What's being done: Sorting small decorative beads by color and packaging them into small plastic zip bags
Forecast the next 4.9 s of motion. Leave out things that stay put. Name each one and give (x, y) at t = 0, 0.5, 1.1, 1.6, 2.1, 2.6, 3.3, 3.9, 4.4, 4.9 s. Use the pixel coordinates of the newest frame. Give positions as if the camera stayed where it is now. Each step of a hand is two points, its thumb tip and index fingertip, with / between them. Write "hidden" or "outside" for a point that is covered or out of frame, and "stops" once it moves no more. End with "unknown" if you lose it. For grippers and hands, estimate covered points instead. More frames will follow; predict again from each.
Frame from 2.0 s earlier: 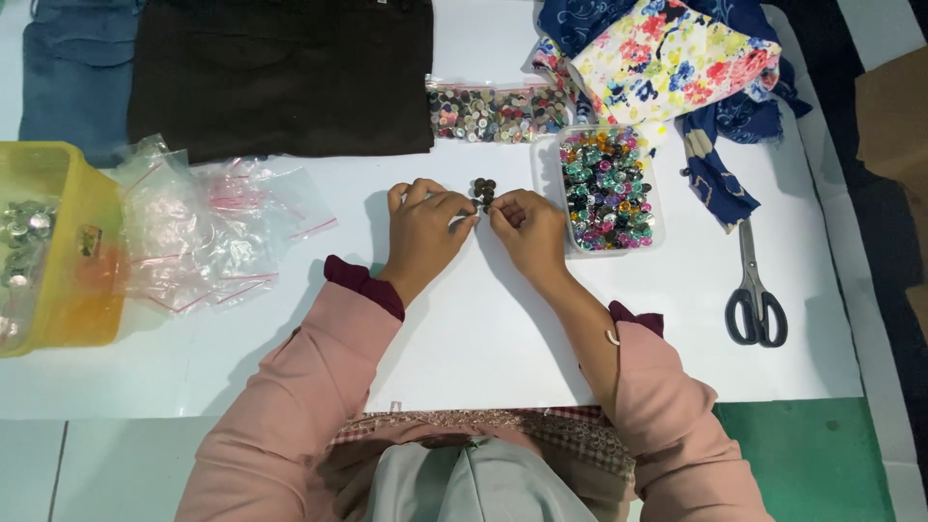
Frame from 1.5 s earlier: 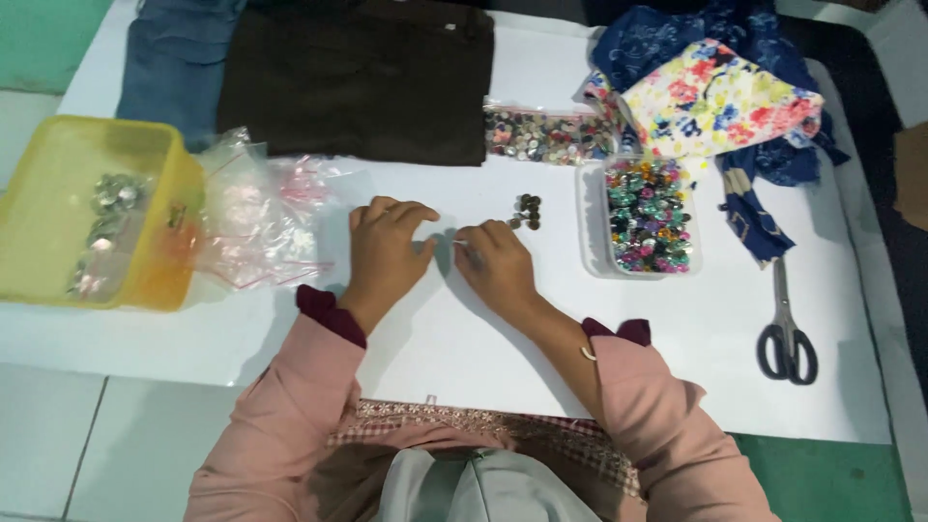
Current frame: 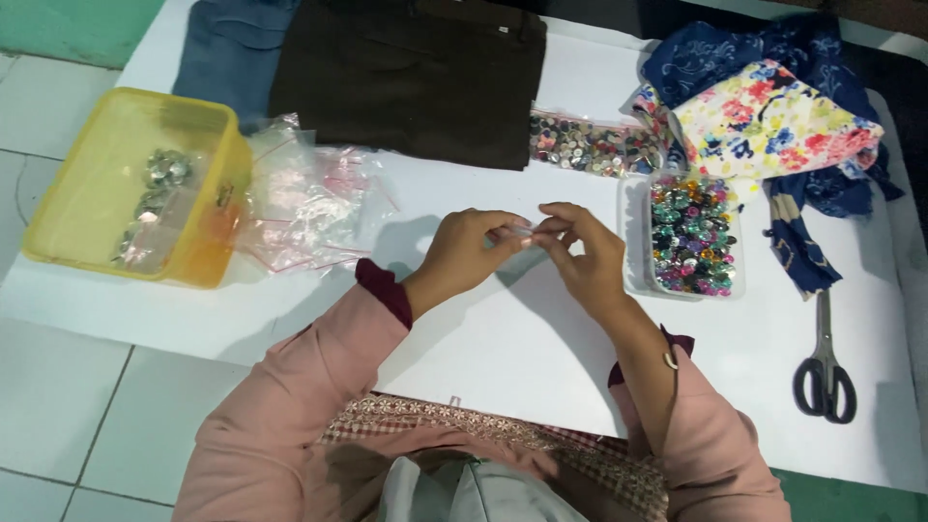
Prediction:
small clear zip bag: (515, 232) (544, 227) (550, 244) (539, 231) (532, 221) (534, 221) (535, 223) (535, 222) (529, 215) (530, 216)
left hand: (517, 244)/(522, 228) (534, 227)/(527, 227) (552, 250)/(575, 211) (559, 238)/(557, 209) (554, 234)/(545, 199) (557, 233)/(547, 200) (556, 235)/(547, 202) (555, 232)/(547, 199) (551, 223)/(538, 194) (550, 223)/(538, 196)
right hand: (534, 233)/(541, 208) (562, 225)/(559, 219) (570, 233)/(558, 229) (568, 224)/(572, 216) (579, 238)/(574, 219) (574, 240)/(568, 227) (578, 216)/(578, 209) (592, 208)/(581, 196) (561, 244)/(558, 237) (593, 228)/(582, 217)

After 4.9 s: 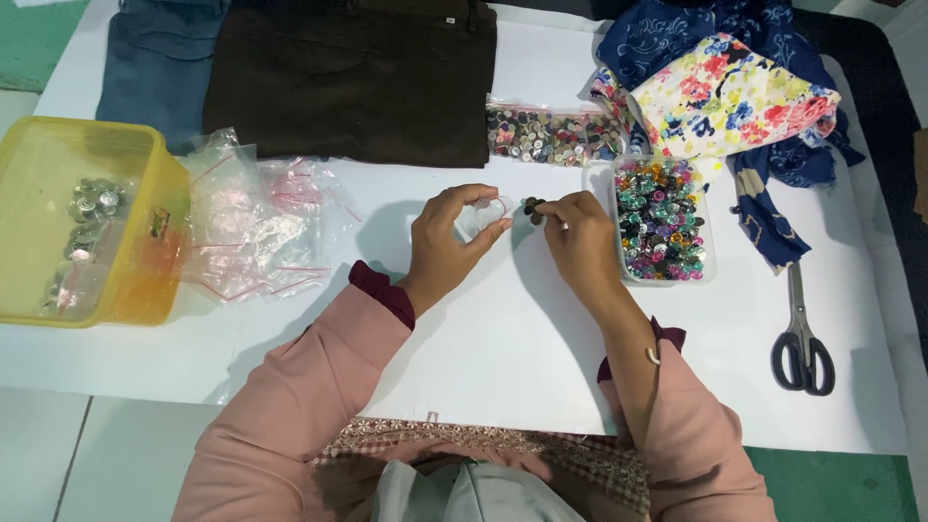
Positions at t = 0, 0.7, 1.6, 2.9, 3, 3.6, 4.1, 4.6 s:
small clear zip bag: (486, 215) (484, 213) (492, 230) (500, 225) (505, 227) (507, 228) (501, 228) (499, 228)
bunch of dark beads: (534, 209) (534, 209) (534, 209) (537, 204) (537, 208) (513, 221) (496, 230) (494, 233)
left hand: (507, 220)/(491, 194) (503, 221)/(495, 191) (517, 240)/(512, 203) (519, 240)/(511, 198) (521, 244)/(515, 206) (521, 244)/(513, 206) (521, 245)/(513, 197) (520, 243)/(511, 193)
right hand: (554, 220)/(541, 211) (543, 223)/(541, 215) (513, 221)/(501, 219) (540, 204)/(539, 184) (534, 209)/(537, 192) (528, 214)/(532, 185) (537, 219)/(520, 208) (541, 208)/(534, 201)

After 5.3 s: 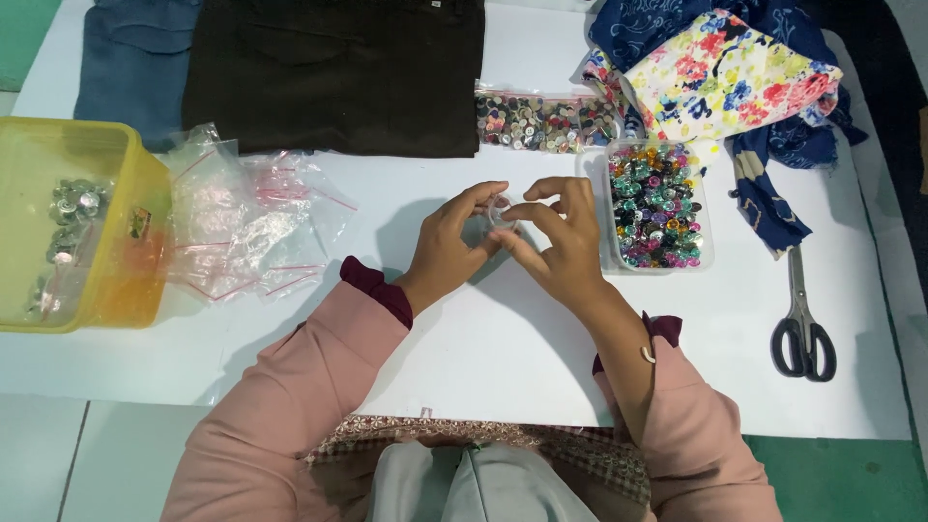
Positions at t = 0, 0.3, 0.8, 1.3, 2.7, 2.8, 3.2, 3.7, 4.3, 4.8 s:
small clear zip bag: (493, 218) (486, 217) (463, 230) (180, 297) hidden hidden hidden hidden hidden hidden
bunch of dark beads: (472, 231) (466, 234) (457, 239) (164, 323) hidden hidden hidden hidden hidden hidden
left hand: (506, 235)/(503, 185) (510, 234)/(494, 176) (478, 252)/(464, 233) (202, 313)/(193, 293) outside/(12, 283) outside/(4, 240) (342, 137)/(343, 100) (616, 209)/(624, 191) (626, 185)/(637, 165) (633, 190)/(641, 178)
right hand: (494, 223)/(508, 217) (506, 216)/(506, 208) (486, 203)/(488, 187) (202, 282)/(175, 247) (87, 272)/(66, 272) (153, 263)/(129, 257) (466, 219)/(449, 187) (673, 208)/(663, 187) (675, 199)/(669, 179) (663, 204)/(657, 183)

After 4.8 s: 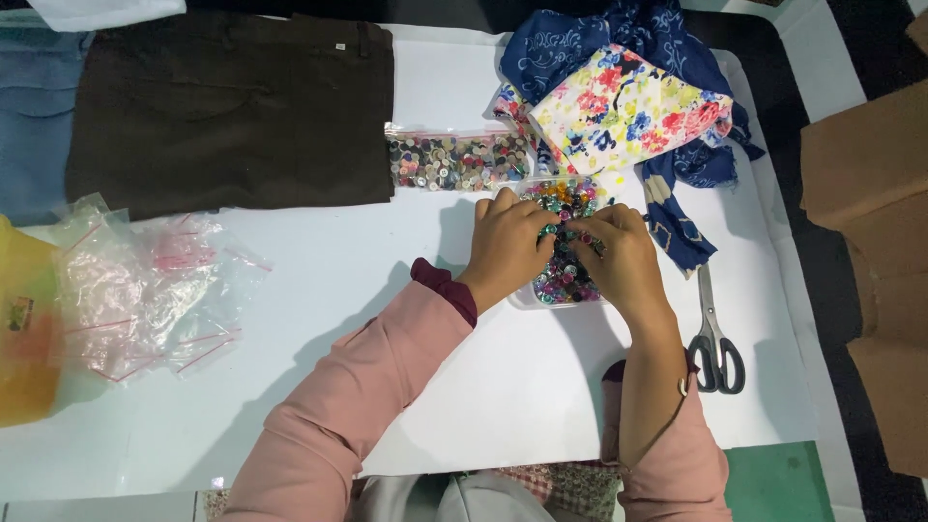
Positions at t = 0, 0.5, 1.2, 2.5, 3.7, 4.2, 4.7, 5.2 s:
translucent teal bead: hidden hidden (554, 232) (445, 227) (434, 230) (434, 230) (434, 230) hidden
bunch of translucent teal beads: hidden hidden hidden hidden hidden hidden (542, 220) (445, 234)
left hand: (549, 235)/(555, 223) (556, 232)/(559, 223) (556, 235)/(561, 223) (437, 237)/(445, 224) (534, 220)/(533, 209) (538, 224)/(534, 222) (543, 224)/(538, 220) (443, 246)/(442, 241)
right hand: (578, 246)/(570, 227) (578, 242)/(572, 232) (580, 233)/(568, 214) (466, 239)/(470, 230) (554, 239)/(551, 223) (560, 239)/(559, 225) (562, 240)/(561, 224) (560, 218)/(560, 209)

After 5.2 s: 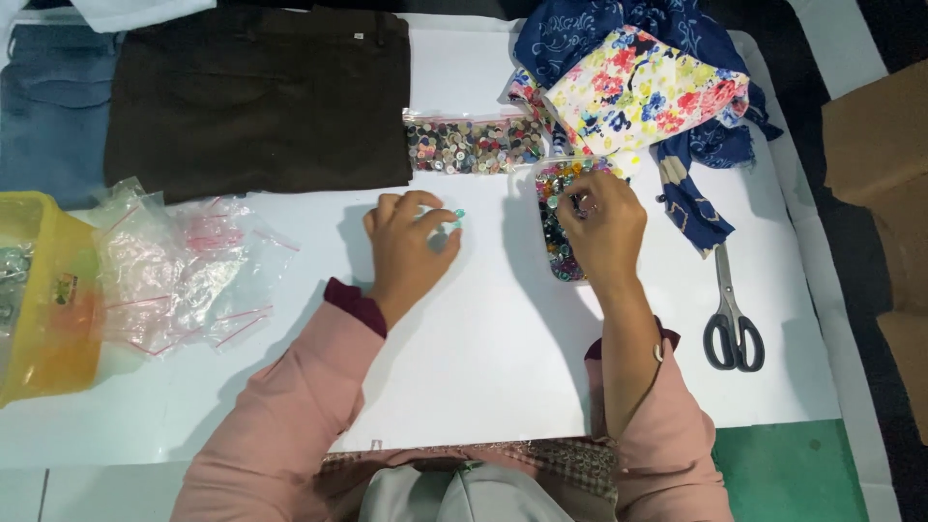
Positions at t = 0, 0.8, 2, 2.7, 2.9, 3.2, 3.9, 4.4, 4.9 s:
left hand: (454, 229)/(453, 225) (438, 227)/(438, 219) (557, 231)/(556, 226) (511, 225)/(504, 219) (445, 228)/(440, 227) (432, 240)/(429, 239) (428, 232)/(425, 231) (509, 258)/(512, 249) (558, 256)/(559, 244)
right hand: (570, 199)/(569, 190) (460, 228)/(456, 213) (600, 231)/(595, 213) (571, 207)/(575, 195) (479, 243)/(478, 232) (467, 237)/(460, 226) (461, 235)/(451, 226) (582, 222)/(578, 211) (583, 234)/(583, 222)

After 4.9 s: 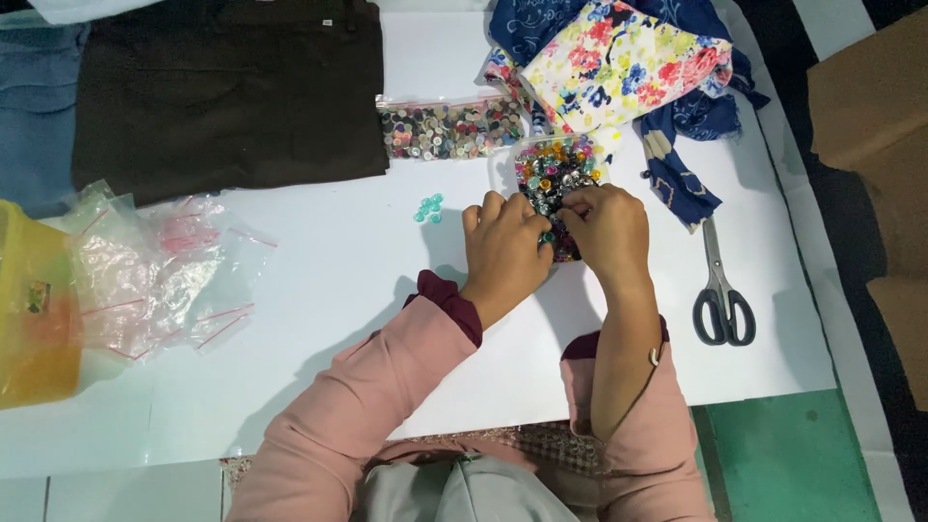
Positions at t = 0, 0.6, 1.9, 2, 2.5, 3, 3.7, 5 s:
small clear zip bag: hidden hidden hidden hidden (209, 323) (203, 317) (339, 262) (278, 211)
left hand: (543, 242)/(543, 230) (522, 232)/(523, 220) (382, 274)/(379, 250) (341, 290)/(335, 262) (224, 347)/(192, 298) (206, 340)/(183, 304) (339, 262)/(339, 256) (304, 212)/(271, 220)
right hand: (568, 217)/(568, 205) (554, 199)/(555, 187) (410, 252)/(403, 250) (376, 270)/(368, 273) (244, 328)/(200, 304) (250, 307)/(212, 296) (356, 249)/(321, 224) (322, 202)/(312, 177)

